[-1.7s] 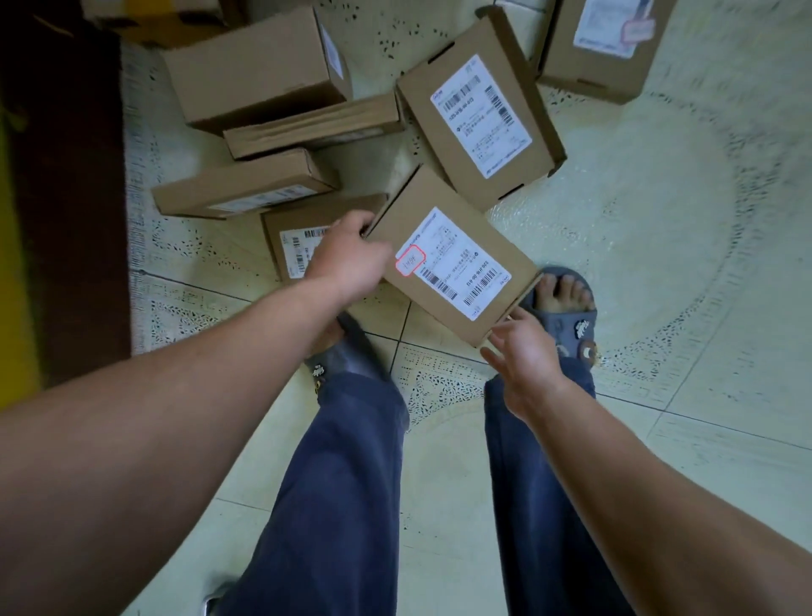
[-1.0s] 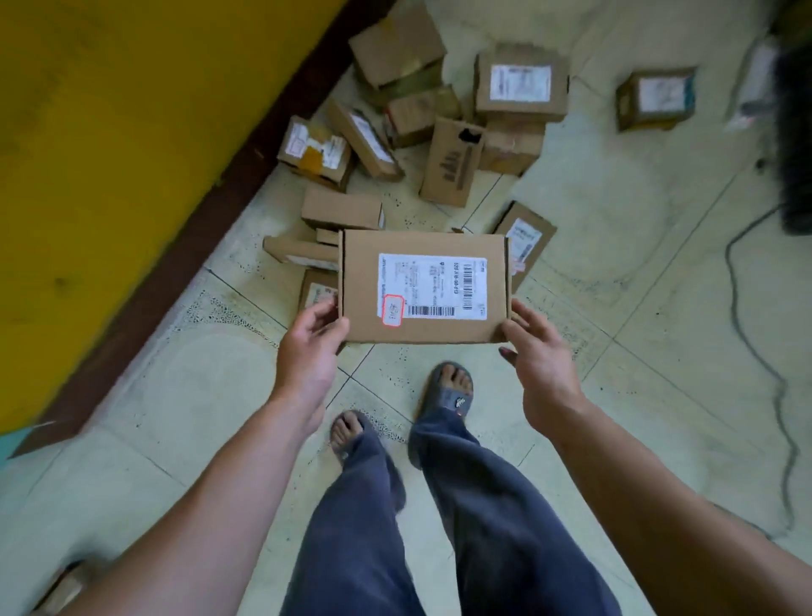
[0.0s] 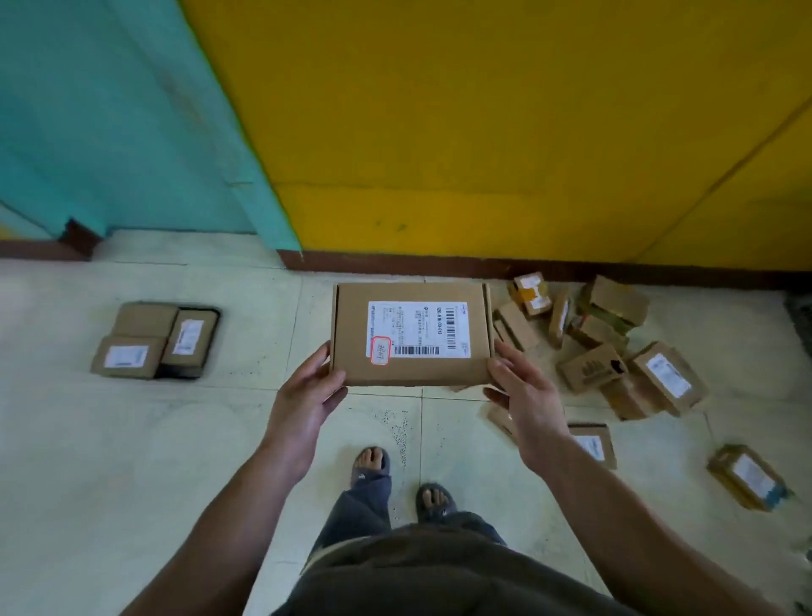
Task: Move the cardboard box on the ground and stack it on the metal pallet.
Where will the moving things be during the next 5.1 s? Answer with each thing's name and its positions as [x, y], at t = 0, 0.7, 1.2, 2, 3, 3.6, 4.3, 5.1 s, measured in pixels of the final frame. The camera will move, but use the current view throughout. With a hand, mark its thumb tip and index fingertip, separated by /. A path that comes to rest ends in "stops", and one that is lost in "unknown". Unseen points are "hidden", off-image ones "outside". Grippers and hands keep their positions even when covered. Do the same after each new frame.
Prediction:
flat cardboard box with white label and red-bordered sticker: [411, 334] [128, 458] [0, 456] [25, 344] [180, 331] [191, 338] stops
left hand: [342, 372]/[338, 340] outside outside outside [151, 349]/[148, 352] [171, 352]/[172, 362] [165, 353]/[165, 360] [20, 317]/[32, 320]
right hand: [494, 361]/[491, 340] [188, 454]/[181, 445] [27, 437]/[12, 432] [4, 299]/[3, 292] [178, 301]/[172, 302] [187, 308]/[182, 313] [187, 308]/[189, 305] [74, 285]/[84, 287]

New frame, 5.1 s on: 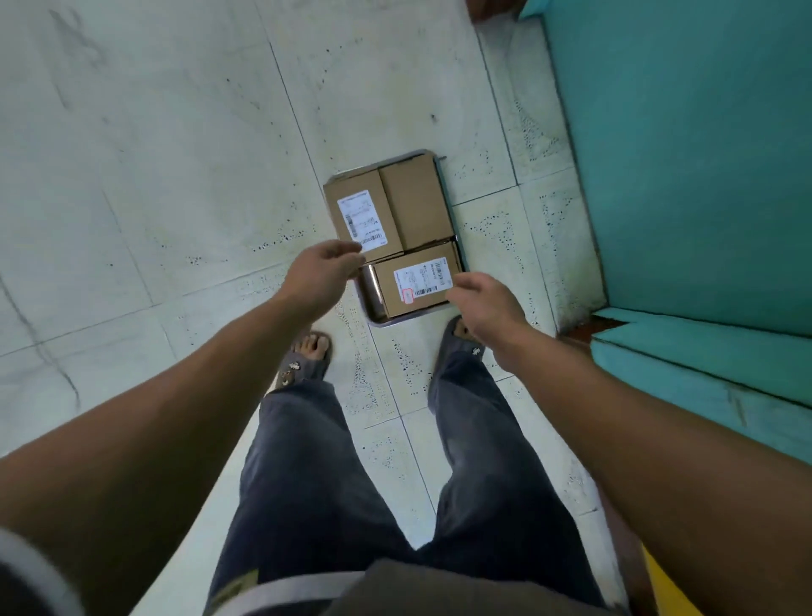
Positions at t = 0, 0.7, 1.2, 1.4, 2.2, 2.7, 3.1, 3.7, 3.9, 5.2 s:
flat cardboard box with white label and red-bordered sticker: [514, 592] [514, 592] [514, 592] [514, 592] [514, 592] [514, 592] [514, 592] [514, 592] [514, 592] outside
left hand: [358, 255]/[362, 248] [385, 361]/[432, 357] outside outside outside outside outside outside [541, 610]/[542, 598] outside
right hand: [451, 287]/[451, 273] [488, 567]/[504, 508] outside outside outside outside outside outside outside outside

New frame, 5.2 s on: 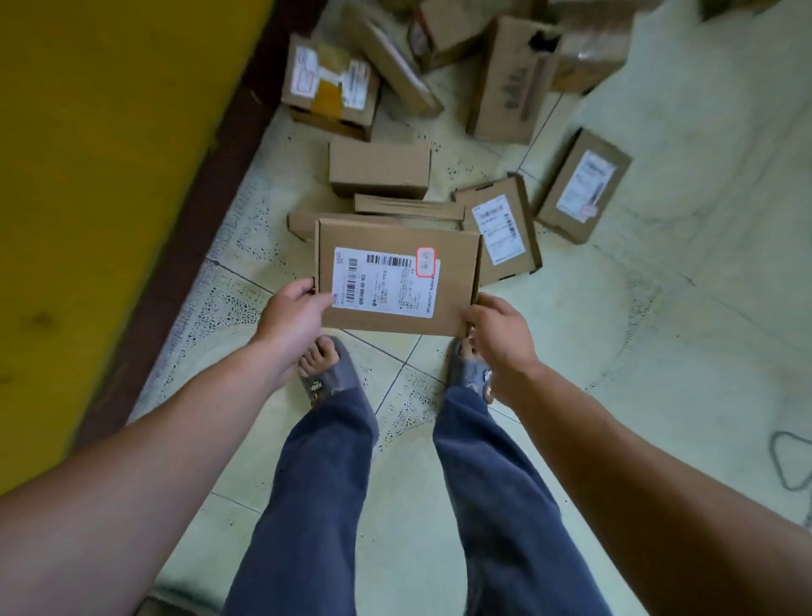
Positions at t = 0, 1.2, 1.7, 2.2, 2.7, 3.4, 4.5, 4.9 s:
flat cardboard box with white label and red-bordered sticker: [397, 277] hidden hidden hidden outside outside outside outside

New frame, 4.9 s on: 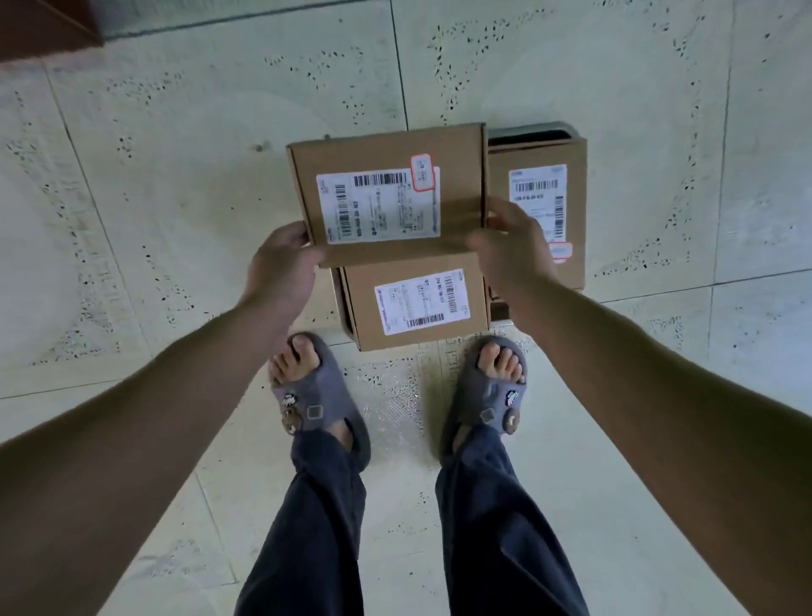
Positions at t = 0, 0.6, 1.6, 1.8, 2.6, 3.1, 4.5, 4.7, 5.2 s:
left hand: [333, 244]/[341, 227] [344, 237]/[354, 221] [340, 268]/[340, 261] [352, 281]/[361, 282] unknown
right hand: [468, 236]/[463, 201] [465, 235]/[457, 231] [483, 271]/[485, 272] [489, 278]/[483, 268] unknown

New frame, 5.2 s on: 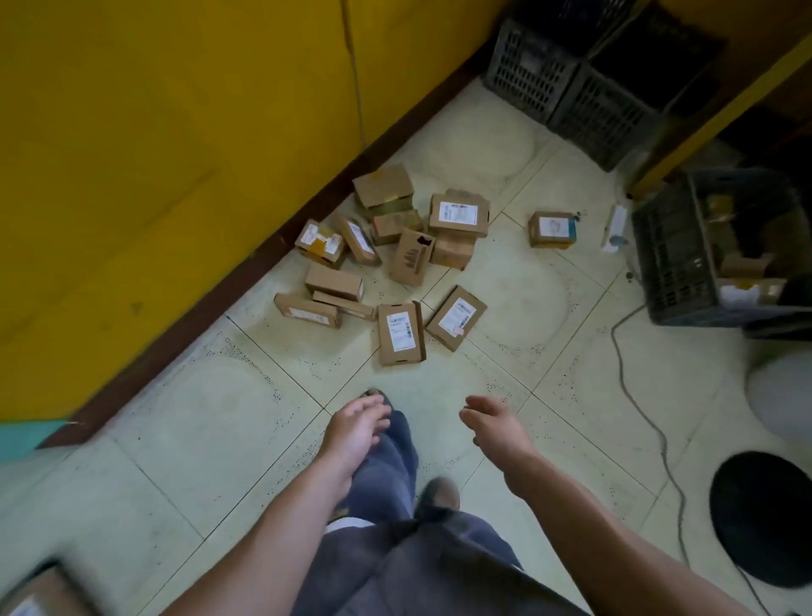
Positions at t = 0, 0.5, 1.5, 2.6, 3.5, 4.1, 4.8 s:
flat cardboard box with white label and loose flap: [401, 333] [401, 333] [400, 329] [384, 308] [244, 459] outside outside
left hand: [378, 406]/[386, 398] [369, 336]/[372, 332] [388, 349]/[387, 343] [369, 334]/[364, 330] [255, 548]/[244, 521] outside outside
right hand: [462, 412]/[464, 397] [427, 341]/[429, 338] [423, 346]/[421, 347] [418, 317]/[406, 311] [302, 436]/[277, 443] outside outside

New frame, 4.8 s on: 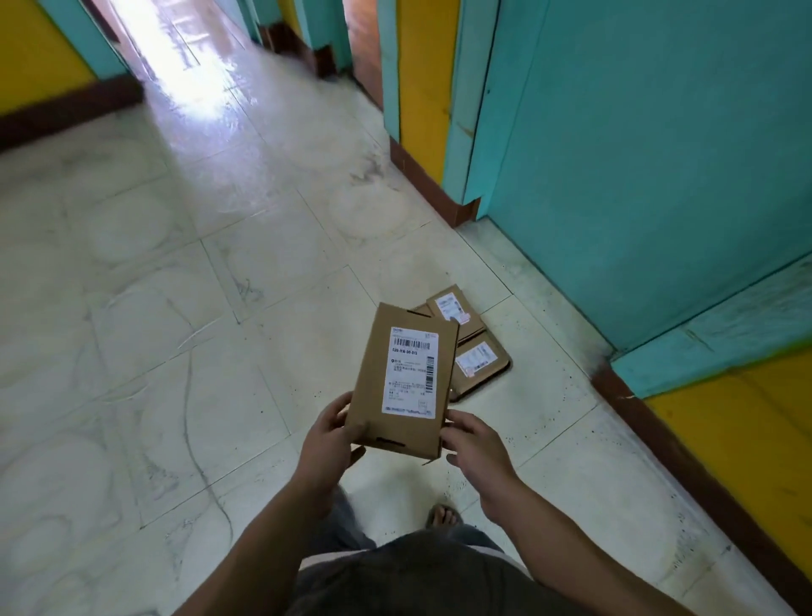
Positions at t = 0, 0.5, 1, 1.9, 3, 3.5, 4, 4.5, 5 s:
flat cardboard box with white label and loose flap: [405, 380] [365, 290] [386, 288] [401, 333] [418, 339] stops
left hand: [365, 422]/[360, 392] [309, 293]/[315, 275] [356, 273]/[356, 269] [393, 294]/[390, 288] [398, 307]/[404, 308] [398, 308]/[406, 308] [402, 293]/[408, 293] [435, 261]/[438, 264] [446, 227]/[450, 235]
right hand: [438, 428]/[435, 415] [365, 296]/[362, 283] [402, 273]/[412, 269] [421, 328]/[430, 329] [436, 342]/[443, 341] [436, 343]/[439, 336] [425, 343]/[431, 343] [433, 312]/[444, 318] [421, 285]/[435, 292]

